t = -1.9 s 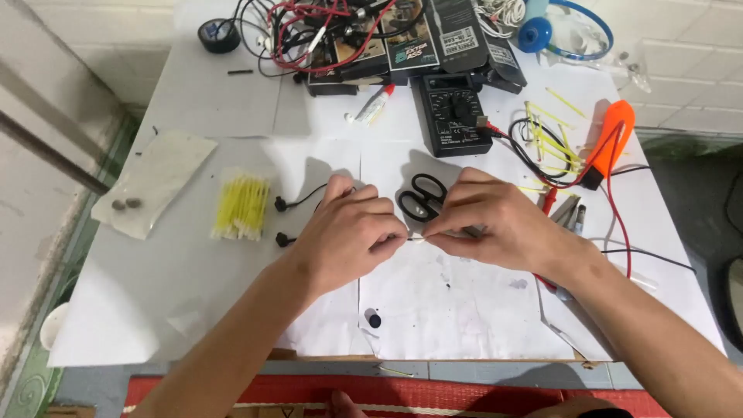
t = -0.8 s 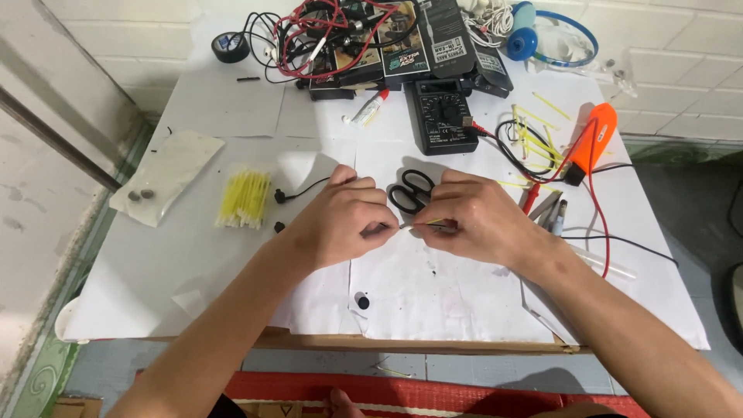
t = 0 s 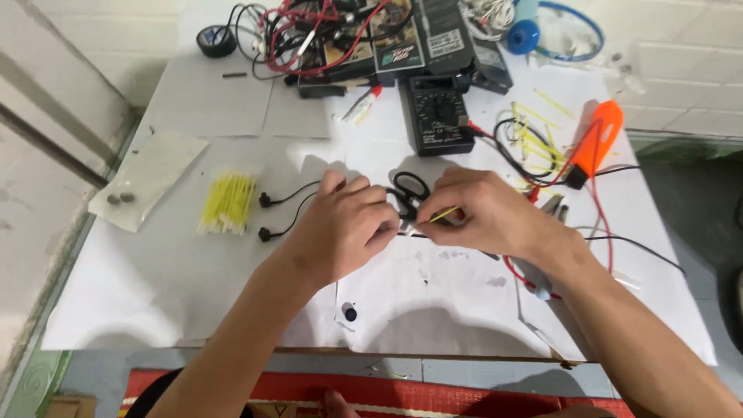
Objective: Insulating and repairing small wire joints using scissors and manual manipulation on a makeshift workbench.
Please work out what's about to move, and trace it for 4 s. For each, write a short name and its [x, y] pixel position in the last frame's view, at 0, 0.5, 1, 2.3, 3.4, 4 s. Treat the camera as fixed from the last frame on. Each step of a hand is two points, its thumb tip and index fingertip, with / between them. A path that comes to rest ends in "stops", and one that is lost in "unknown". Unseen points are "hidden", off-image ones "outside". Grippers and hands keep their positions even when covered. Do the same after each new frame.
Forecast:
black wired earphones: [403, 233] [409, 228] [407, 210] [408, 216] [407, 215] [401, 218]
left hand: [397, 224]/[380, 232] [403, 226]/[393, 229] [396, 207]/[394, 208] [398, 214]/[394, 211] [399, 217]/[393, 213] [390, 221]/[385, 221]
right hand: [426, 230]/[430, 227] [429, 230]/[427, 223] [428, 209]/[425, 210] [433, 215]/[432, 214] [435, 226]/[439, 213] [422, 234]/[426, 219]

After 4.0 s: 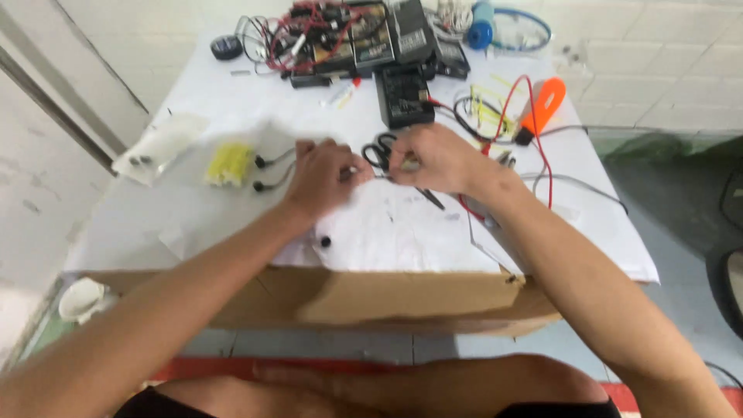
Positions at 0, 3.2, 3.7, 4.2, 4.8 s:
black wired earphones: [378, 176] [387, 186] [391, 201] [376, 203] [379, 199]
yellow cotton swab: [406, 166] hidden hidden [394, 219] [381, 208]
left hand: [369, 178]/[365, 179] [373, 185]/[374, 183] [378, 195]/[377, 193] [367, 205]/[367, 201] [364, 202]/[365, 199]

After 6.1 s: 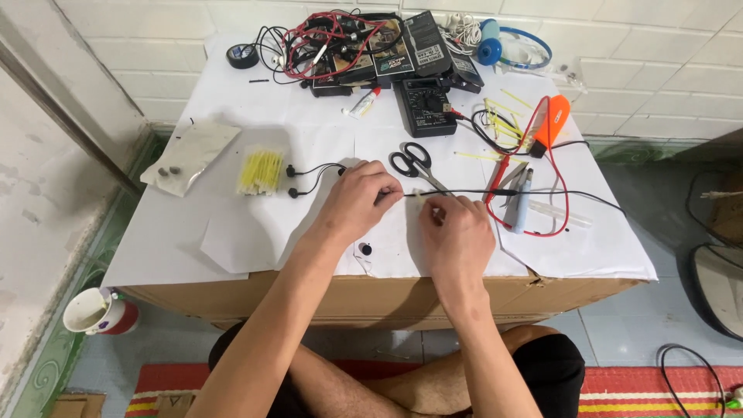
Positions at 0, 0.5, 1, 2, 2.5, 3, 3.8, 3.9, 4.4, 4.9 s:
right hand: [430, 210]/[428, 210] [435, 212]/[434, 212] [434, 211]/[433, 210] [428, 204]/[426, 203] [426, 206]/[425, 204] [422, 214]/[424, 213] [418, 217]/[419, 217] [417, 219]/[419, 219] [427, 217]/[428, 216] [427, 216]/[427, 215]

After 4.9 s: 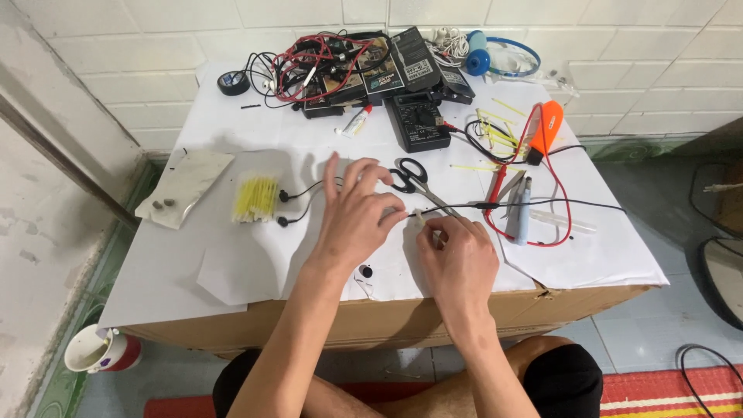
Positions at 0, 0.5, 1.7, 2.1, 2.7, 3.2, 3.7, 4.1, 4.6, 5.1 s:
black wired earphones: [412, 215] [414, 212] [400, 214] [425, 220] [419, 221] [418, 221] [404, 220] [390, 218] [404, 215] [416, 219]
yellow cotton swab: [425, 224] [422, 220] [442, 228] [437, 223] [441, 230] [433, 229] stops
left hand: [404, 215]/[395, 214] [403, 217]/[397, 217] [385, 219]/[377, 219] [416, 224]/[408, 221] [410, 223]/[402, 222] [408, 222]/[400, 224] [389, 218]/[383, 223] [370, 218]/[368, 222] [389, 206]/[386, 204] [407, 220]/[396, 223]

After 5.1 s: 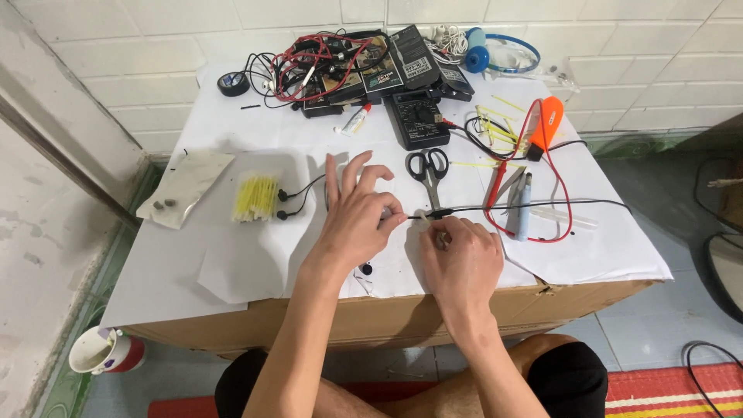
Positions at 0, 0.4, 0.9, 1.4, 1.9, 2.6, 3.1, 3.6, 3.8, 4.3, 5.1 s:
black wired earphones: [413, 217] [408, 218] [406, 218] [394, 196] [404, 209] [405, 209] [405, 210] [405, 209] [404, 207] [403, 208] [412, 207]
yellow cotton swab: [428, 224] [428, 225] [430, 227] [437, 217] [436, 223] [428, 213] [428, 213] [414, 214] [425, 211] [415, 212] [421, 211]
left hand: [404, 218]/[394, 221] [399, 219]/[389, 223] [392, 219]/[383, 223] [371, 199]/[376, 195] [387, 215]/[387, 213] [385, 218]/[391, 213] [385, 219]/[391, 215] [386, 220]/[391, 214] [385, 219]/[391, 214] [385, 221]/[391, 215] [387, 219]/[404, 209]
right hand: [429, 232]/[430, 230] [429, 232]/[430, 232] [432, 230]/[429, 232] [439, 221]/[438, 222] [431, 227]/[430, 228] [434, 221]/[431, 220] [433, 220]/[430, 220] [421, 225]/[418, 222] [429, 223]/[427, 219] [420, 226]/[417, 222] [425, 223]/[422, 217]

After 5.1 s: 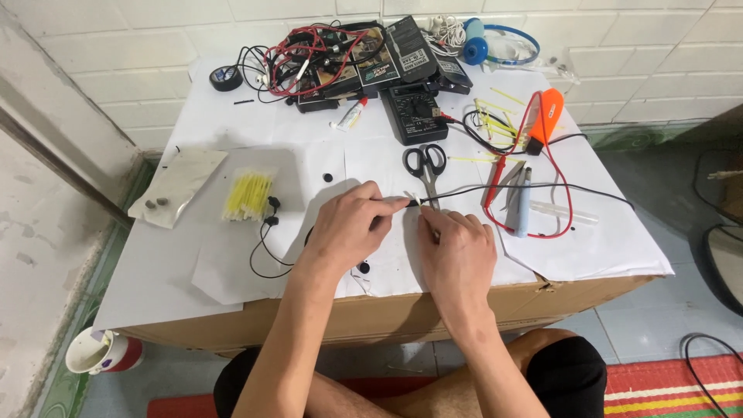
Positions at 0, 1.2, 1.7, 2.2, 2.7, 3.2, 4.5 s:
black wired earphones: [412, 203] [405, 208] [408, 207] [406, 202] [407, 205] [403, 207] [376, 202]
yellow cotton swab: [421, 208] [440, 211] [414, 218] [430, 209] [421, 210] [417, 211] [424, 200]
left hand: [386, 216]/[404, 205] [376, 217]/[399, 207] [395, 219]/[398, 212] [397, 210]/[398, 205] [399, 211]/[398, 207] [395, 212]/[393, 208] [364, 207]/[363, 207]
right hand: [425, 220]/[422, 214] [441, 221]/[439, 216] [413, 232]/[412, 226] [433, 222]/[429, 214] [427, 224]/[423, 217] [422, 221]/[419, 217] [428, 218]/[423, 209]

